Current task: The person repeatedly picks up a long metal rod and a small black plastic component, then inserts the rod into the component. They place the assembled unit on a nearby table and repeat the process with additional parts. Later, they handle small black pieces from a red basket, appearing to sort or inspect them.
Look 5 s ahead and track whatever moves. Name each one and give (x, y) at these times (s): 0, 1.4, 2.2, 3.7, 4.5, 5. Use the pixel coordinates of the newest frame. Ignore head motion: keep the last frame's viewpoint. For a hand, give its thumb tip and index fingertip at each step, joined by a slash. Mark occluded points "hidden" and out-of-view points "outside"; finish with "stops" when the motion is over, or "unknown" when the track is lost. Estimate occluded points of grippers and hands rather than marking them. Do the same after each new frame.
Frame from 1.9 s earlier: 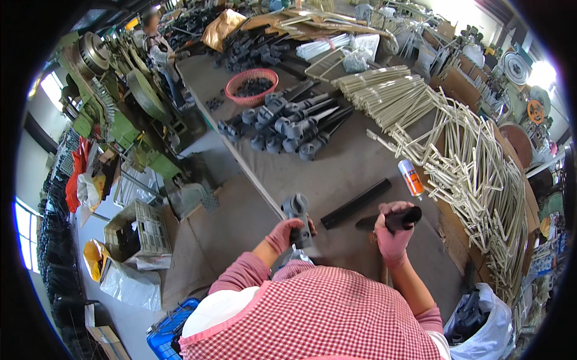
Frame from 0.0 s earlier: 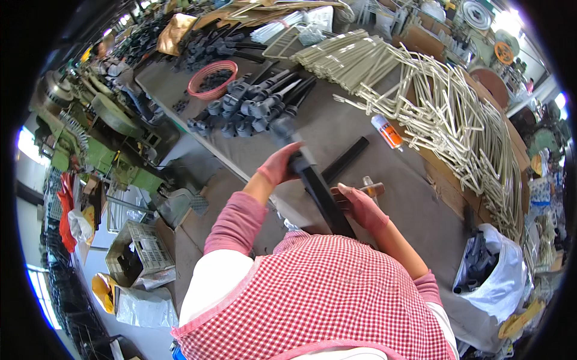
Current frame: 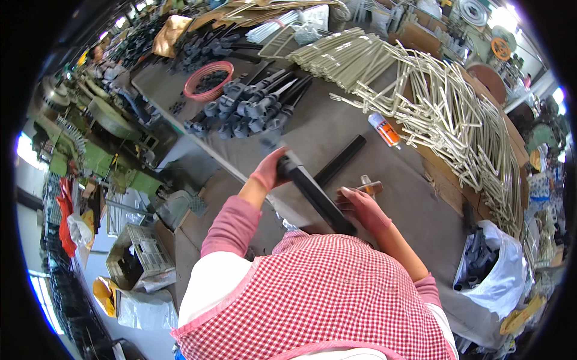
grey plastic joint: (278, 153) (291, 130) stops
black metal tube: (320, 200) (310, 101) stops
black metal tube: (340, 160) (374, 203) (329, 227) (285, 136) (302, 206) (313, 235)
grey plastic joint: hidden (447, 205) (350, 220) (239, 97) (243, 168) (223, 218)
left hand: (285, 147)/(293, 154) (336, 224)/(335, 211) (338, 217)/(339, 209) (252, 100)/(257, 97) (268, 170)/(280, 168) (231, 204)/(246, 201)
right hand: (348, 189)/(337, 194) (449, 214)/(453, 211) (345, 224)/(346, 215) (300, 164)/(304, 131) (312, 218)/(317, 195) (346, 234)/(356, 212)

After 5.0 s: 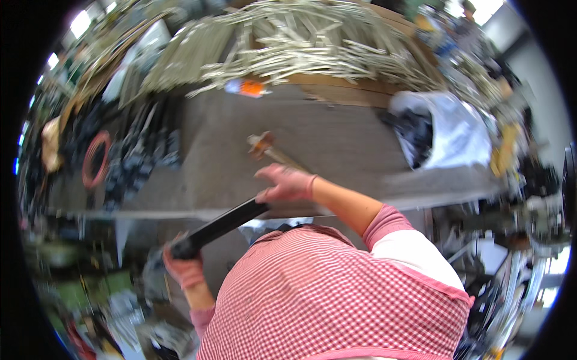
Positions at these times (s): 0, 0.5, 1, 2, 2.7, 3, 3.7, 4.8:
black metal tube: (227, 222) (219, 262) (222, 253) (228, 258) (197, 245) (149, 247) (78, 289) (70, 280)
grey plastic joint: (169, 261) (166, 289) (161, 259) (169, 265) (164, 274) (138, 271) (102, 287) (88, 273)
white sack of plastic parts: (442, 130) (438, 128) (438, 126) (338, 119) (312, 103) stops
small black plastic clip: hidden hidden hidden hidden hidden hidden (98, 208) (81, 265)
left hand: (165, 246)/(175, 234) (160, 284)/(168, 277) (160, 251)/(167, 251) (166, 257)/(173, 255) (159, 268)/(166, 260) (140, 281)/(139, 267) (91, 286)/(90, 282) (75, 274)/(77, 272)
right hand: (263, 200)/(261, 175) (433, 142)/(439, 152) (440, 138)/(441, 145) (264, 182)/(275, 170) (219, 247)/(200, 224) (156, 256)/(143, 250) (98, 211)/(100, 206) (78, 266)/(82, 264)

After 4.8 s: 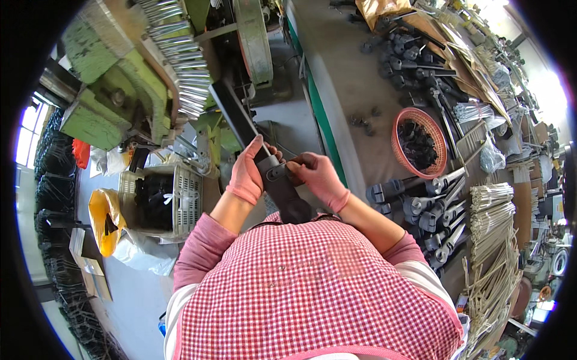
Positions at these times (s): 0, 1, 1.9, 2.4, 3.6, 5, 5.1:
black metal tube: (237, 119) (144, 121) (148, 120) (154, 140) (236, 128) hidden hidden
grey plastic joint: (285, 193) (204, 148) (210, 144) (208, 155) (263, 172) hidden hidden
left hand: (259, 136)/(265, 144) (167, 123)/(182, 122) (178, 117)/(186, 117) (173, 138)/(177, 145) (147, 155)/(152, 159) (236, 201)/(234, 190) (256, 202)/(257, 194)
right hand: (289, 165)/(290, 165) (182, 147)/(187, 143) (186, 145)/(192, 141) (199, 166)/(207, 145) (245, 162)/(258, 167) (435, 204)/(444, 209) (435, 204)/(442, 209)

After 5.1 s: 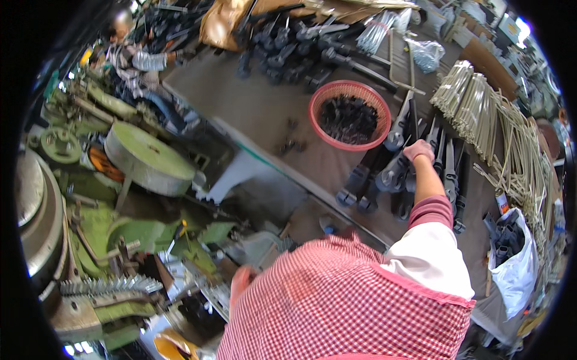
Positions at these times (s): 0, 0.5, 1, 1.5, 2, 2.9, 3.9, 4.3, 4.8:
black tube with grey joint: (406, 160) (311, 160) (233, 214) (223, 227) (217, 248) (164, 284) (169, 283) (176, 283) (173, 290)
small black plastic clip: hidden hidden (303, 148) (285, 169) (242, 245) hidden hidden hidden hidden
left hand: (260, 278)/(256, 271) (276, 165)/(285, 166) (226, 200)/(233, 200) (212, 214)/(221, 215) (196, 235)/(206, 235) (179, 292)/(177, 284) (172, 289)/(177, 280) (174, 285)/(183, 285) (177, 294)/(181, 290)
right hand: (409, 151)/(420, 147) (324, 178)/(315, 170) (299, 153)/(307, 145) (288, 169)/(285, 171) (239, 244)/(242, 240) (174, 294)/(177, 285) (187, 293)/(187, 281) (197, 291)/(191, 274) (198, 292)/(193, 274)

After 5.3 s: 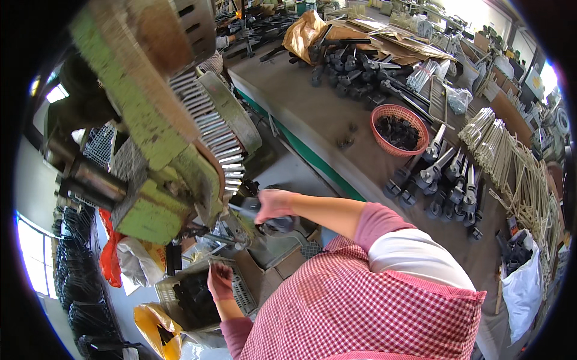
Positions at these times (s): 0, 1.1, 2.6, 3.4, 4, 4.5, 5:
black tube with grey joint: (435, 169) (433, 174) (321, 149) (324, 145) (314, 154) (291, 187) (209, 224)
small black plastic clip: hidden hidden (366, 161) (336, 170) (329, 170) hidden hidden
left hand: (211, 264)/(216, 268) (289, 248)/(287, 250) (300, 156)/(309, 162) (306, 140)/(318, 154) (297, 144)/(306, 154) (274, 176)/(281, 175) (226, 236)/(215, 236)
right hand: (261, 222)/(270, 214) (428, 169)/(442, 171) (365, 161)/(368, 160) (343, 174)/(336, 176) (331, 170)/(329, 172) (308, 207)/(306, 201) (223, 224)/(226, 225)

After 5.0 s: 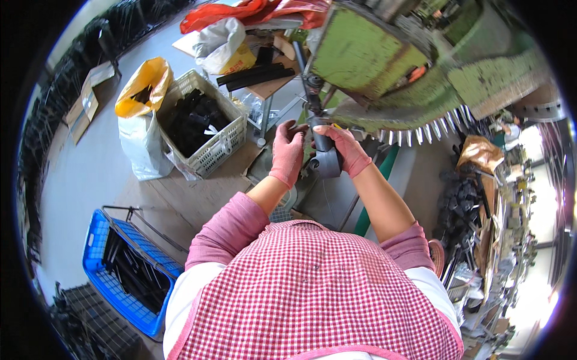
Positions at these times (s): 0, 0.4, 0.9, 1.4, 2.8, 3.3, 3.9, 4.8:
black tube with grey joint: (316, 112) (318, 110) (303, 115) (295, 124) (435, 215) (480, 228) (473, 213) (473, 213)
black tube with grey joint: (397, 287) (397, 287) (397, 287) (397, 287) (397, 287) (397, 287) (397, 287) (405, 303)
left hand: (301, 133)/(296, 120) (299, 120)/(303, 118) (302, 107)/(304, 120) (295, 105)/(289, 111) (268, 171)/(261, 173) (317, 185)/(310, 187) (316, 188)/(309, 191) (329, 218)/(327, 213)
right hand: (320, 127)/(315, 131) (321, 129)/(318, 132) (304, 144)/(316, 136) (299, 150)/(314, 140) (433, 216)/(434, 223) (480, 242)/(484, 249) (384, 289)/(389, 299) (404, 297)/(407, 299)

